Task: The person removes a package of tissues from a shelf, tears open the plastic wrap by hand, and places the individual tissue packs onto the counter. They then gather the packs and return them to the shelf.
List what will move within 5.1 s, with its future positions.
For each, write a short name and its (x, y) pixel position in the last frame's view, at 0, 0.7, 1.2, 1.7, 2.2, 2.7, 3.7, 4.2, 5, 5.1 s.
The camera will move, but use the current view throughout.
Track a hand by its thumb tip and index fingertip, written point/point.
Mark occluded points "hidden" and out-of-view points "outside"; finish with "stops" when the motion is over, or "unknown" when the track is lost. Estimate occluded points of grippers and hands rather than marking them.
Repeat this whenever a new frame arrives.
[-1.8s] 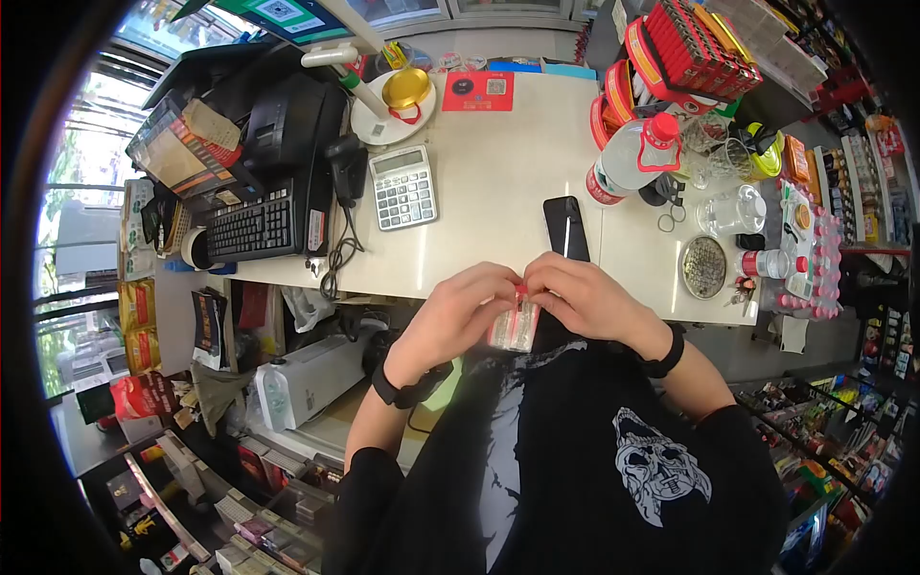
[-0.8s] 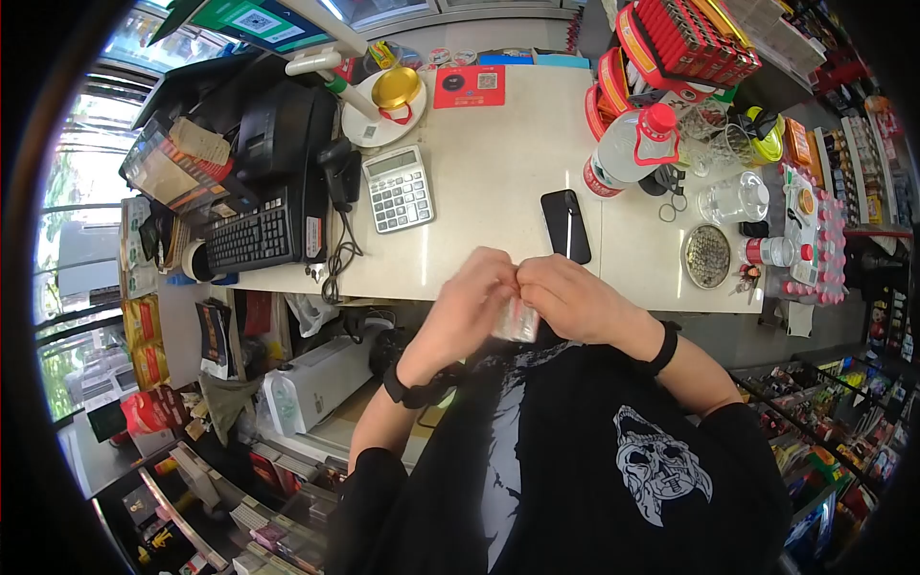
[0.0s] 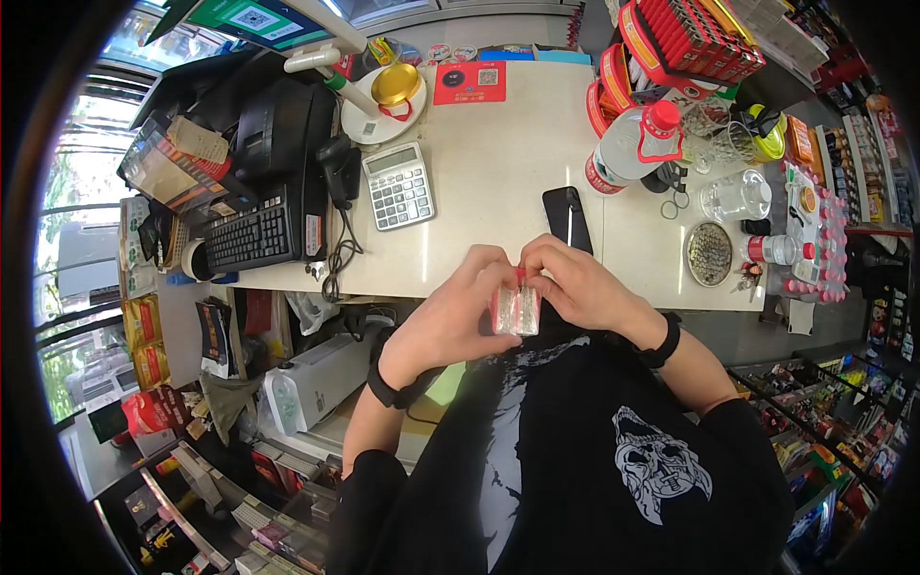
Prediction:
pink plastic tissue multipack: (515, 306) (529, 291) (524, 299) (526, 307) (527, 293) (528, 303) (524, 311) stops
left hand: (511, 339)/(514, 282) (521, 337)/(515, 297) (518, 337)/(509, 297) (520, 343)/(509, 316) (517, 329)/(510, 296) (515, 332)/(510, 298) (498, 320)/(496, 316) (496, 322)/(499, 313) (501, 322)/(508, 297) (494, 321)/(498, 314)
right hand: (531, 284)/(532, 271) (547, 284)/(553, 269) (541, 281)/(544, 267) (549, 291)/(552, 280) (541, 295)/(529, 283) (556, 307)/(543, 297) (563, 324)/(552, 320) (553, 325)/(549, 318) (561, 331)/(549, 321) (563, 331)/(550, 322)

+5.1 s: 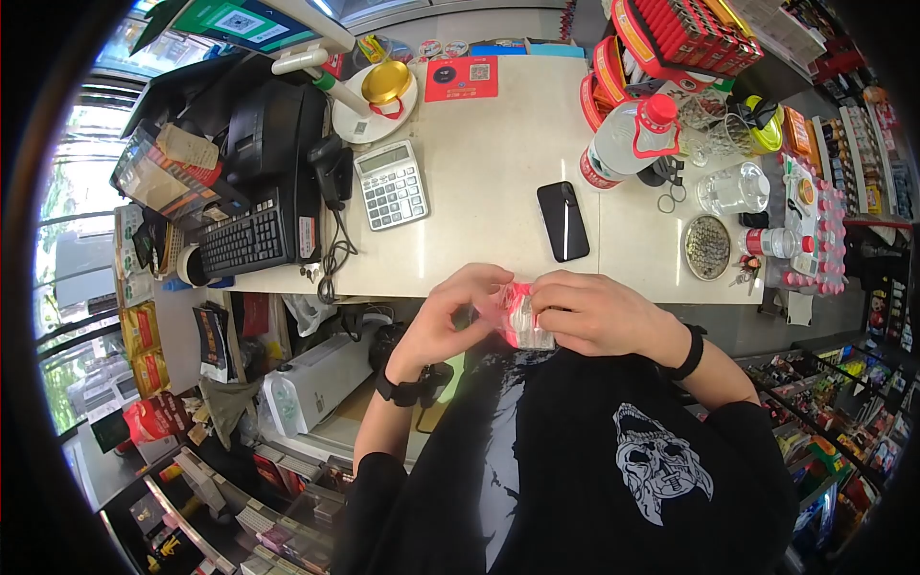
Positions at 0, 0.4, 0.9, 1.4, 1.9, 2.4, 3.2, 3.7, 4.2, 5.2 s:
pink plastic tissue multipack: (520, 315) (517, 317) (517, 315) (522, 313) (519, 301) (519, 281) (525, 279) (524, 285) (528, 276) (518, 273)
left hand: (489, 322)/(492, 316) (477, 320)/(471, 326) (500, 343)/(508, 296) (527, 350)/(539, 302) (526, 345)/(534, 323) (530, 325)/(528, 304) (525, 281)/(522, 287) (530, 299)/(540, 255) (547, 299)/(547, 234) (526, 276)/(528, 255)
right hand: (559, 332)/(546, 323) (558, 334)/(553, 326) (559, 332)/(550, 325) (550, 343)/(547, 325) (545, 344)/(552, 322) (541, 324)/(545, 308) (540, 289)/(546, 277) (548, 295)/(556, 286) (553, 290)/(564, 279) (545, 286)/(545, 279)

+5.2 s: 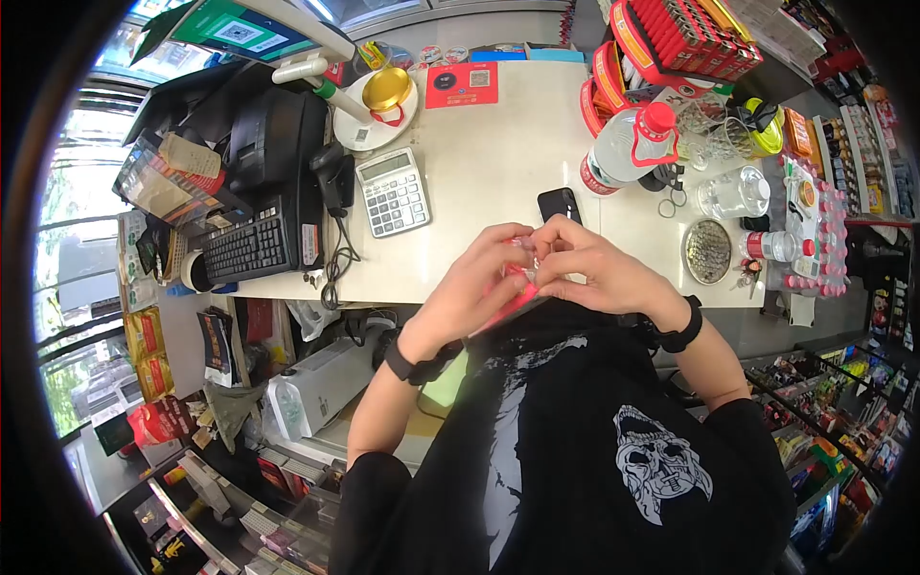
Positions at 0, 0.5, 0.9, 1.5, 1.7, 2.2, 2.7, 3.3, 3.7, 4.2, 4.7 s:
pink plastic tissue multipack: (517, 283) (512, 281) (540, 286) (535, 272) (537, 268) (520, 259) (510, 262) (505, 266) (495, 272) (495, 279) (507, 287)
left hand: (525, 287)/(527, 266) (534, 319)/(534, 307) (524, 313)/(525, 307) (565, 300)/(519, 252) (555, 306)/(515, 265) (540, 296)/(513, 273) (531, 298)/(531, 261) (522, 298)/(520, 269) (518, 303)/(526, 274) (524, 318)/(535, 293) (525, 328)/(543, 303)
right hand: (544, 296)/(543, 289) (547, 315)/(553, 307) (566, 325)/(577, 312) (578, 254)/(571, 236) (614, 226)/(598, 220) (535, 283)/(567, 218) (556, 247)/(553, 242) (543, 277)/(566, 251) (547, 277)/(560, 263) (544, 267)/(551, 248) (544, 264)/(545, 254)

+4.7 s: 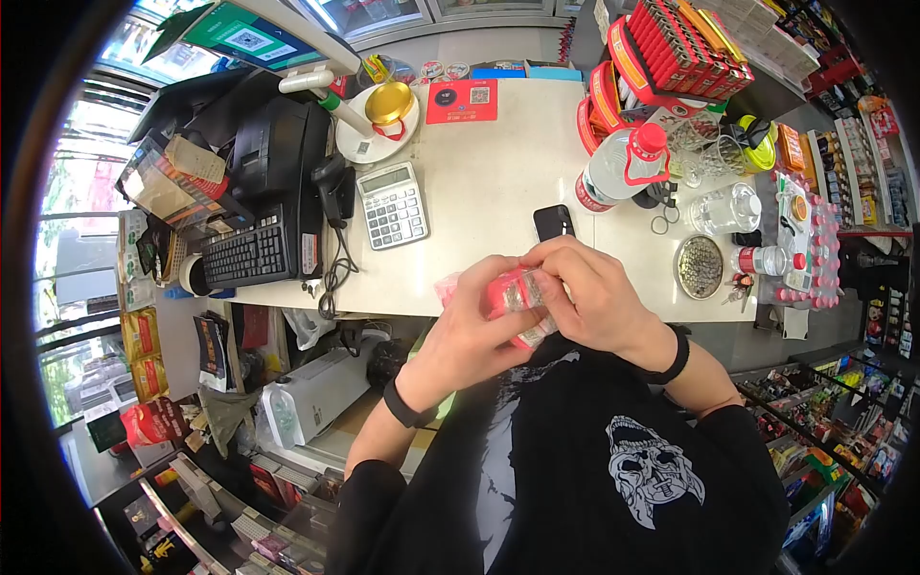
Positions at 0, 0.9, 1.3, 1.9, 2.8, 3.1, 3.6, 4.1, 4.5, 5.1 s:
pink plastic tissue multipack: (503, 299) (489, 297) (473, 290) (476, 299) (478, 299) (478, 298) (514, 292) stops
left hand: (520, 339)/(537, 316) (523, 343)/(539, 319) (514, 344)/(532, 323) (512, 326)/(500, 307) (512, 331)/(510, 324) (514, 329)/(514, 321) (526, 353)/(527, 344) (521, 354)/(523, 346) (519, 357)/(522, 348) (504, 339)/(499, 337)
right hand: (539, 278)/(540, 268) (537, 279)/(546, 274) (537, 269)/(544, 268) (530, 306)/(528, 300) (526, 336)/(524, 312) (528, 326)/(526, 315) (539, 345)/(536, 346) (536, 361)/(544, 354) (549, 359)/(562, 355) (545, 335)/(550, 328)

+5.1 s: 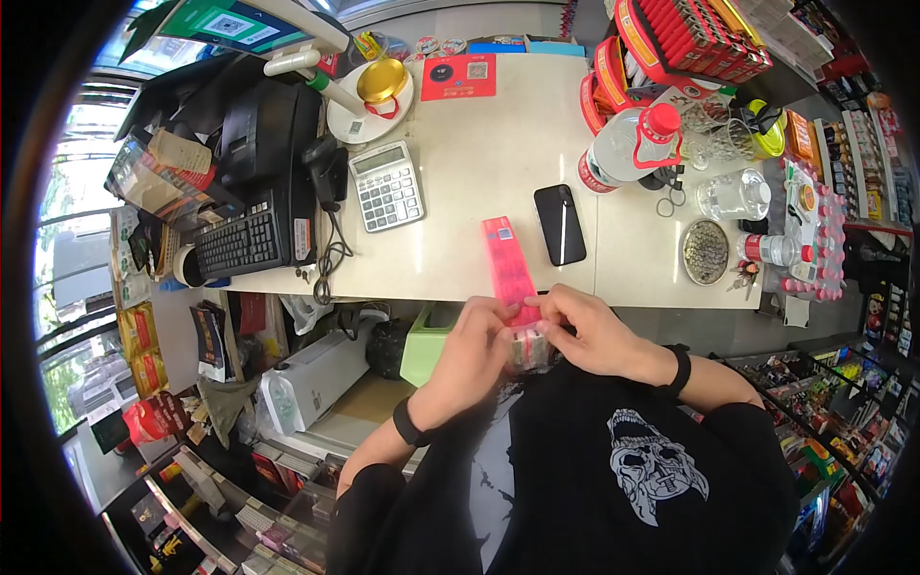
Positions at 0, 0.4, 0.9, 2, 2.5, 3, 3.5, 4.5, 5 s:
pink plastic tissue multipack: (515, 283) (511, 289) (508, 273) (495, 220) (500, 205) (495, 210) (490, 214) (479, 223) (487, 217)
small pink tissue pack: hidden hidden (509, 327) (461, 293) (439, 305) (422, 275) stops
small pink tissue pack: hidden hidden (536, 323) (519, 279) (522, 259) (516, 267) (512, 272) (498, 298) (474, 312)
small pink tissue pack: hidden hidden hidden hidden hidden hidden hidden (487, 268) (516, 256)
left hand: (503, 331)/(498, 329) (508, 320)/(499, 320) (477, 305)/(476, 316) (451, 302)/(454, 278) (431, 311)/(432, 309) (419, 287)/(414, 277) (486, 270)/(472, 261) (469, 277)/(459, 283) (496, 265)/(491, 257)
right hand: (547, 326)/(552, 318) (536, 317)/(543, 306) (554, 295)/(566, 290) (530, 263)/(537, 261) (540, 234)/(545, 236) (529, 247)/(540, 247) (528, 253)/(534, 249) (556, 260)/(567, 253) (508, 267)/(516, 227)

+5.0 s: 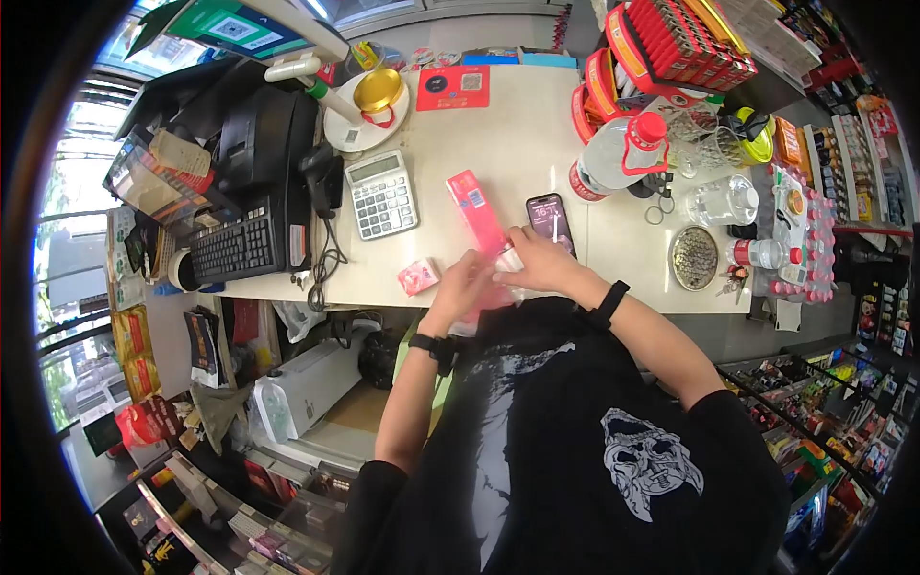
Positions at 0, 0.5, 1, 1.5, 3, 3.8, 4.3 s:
pink plastic tissue multipack: (480, 224) (478, 229) (477, 225) (477, 224) (441, 193) (397, 219) (377, 224)
small pink tissue pack: (467, 318) (458, 309) (455, 256) (458, 294) (458, 294) hidden hidden
small pink tissue pack: (509, 260) (497, 259) (502, 255) (473, 272) (474, 152) stops
small pink tissue pack: hidden hidden hidden hidden hidden (461, 223) (500, 244)
left hand: (489, 272)/(484, 264) (460, 298)/(452, 280) (448, 246)/(445, 229) (467, 264)/(459, 257) (420, 198)/(411, 151) (345, 218)/(348, 179) (299, 219)/(312, 185)
right hand: (501, 274)/(509, 234) (509, 273)/(511, 241) (506, 273)/(511, 241) (496, 285)/(502, 259) (479, 237)/(472, 199) (458, 252)/(458, 215) (503, 251)/(515, 240)

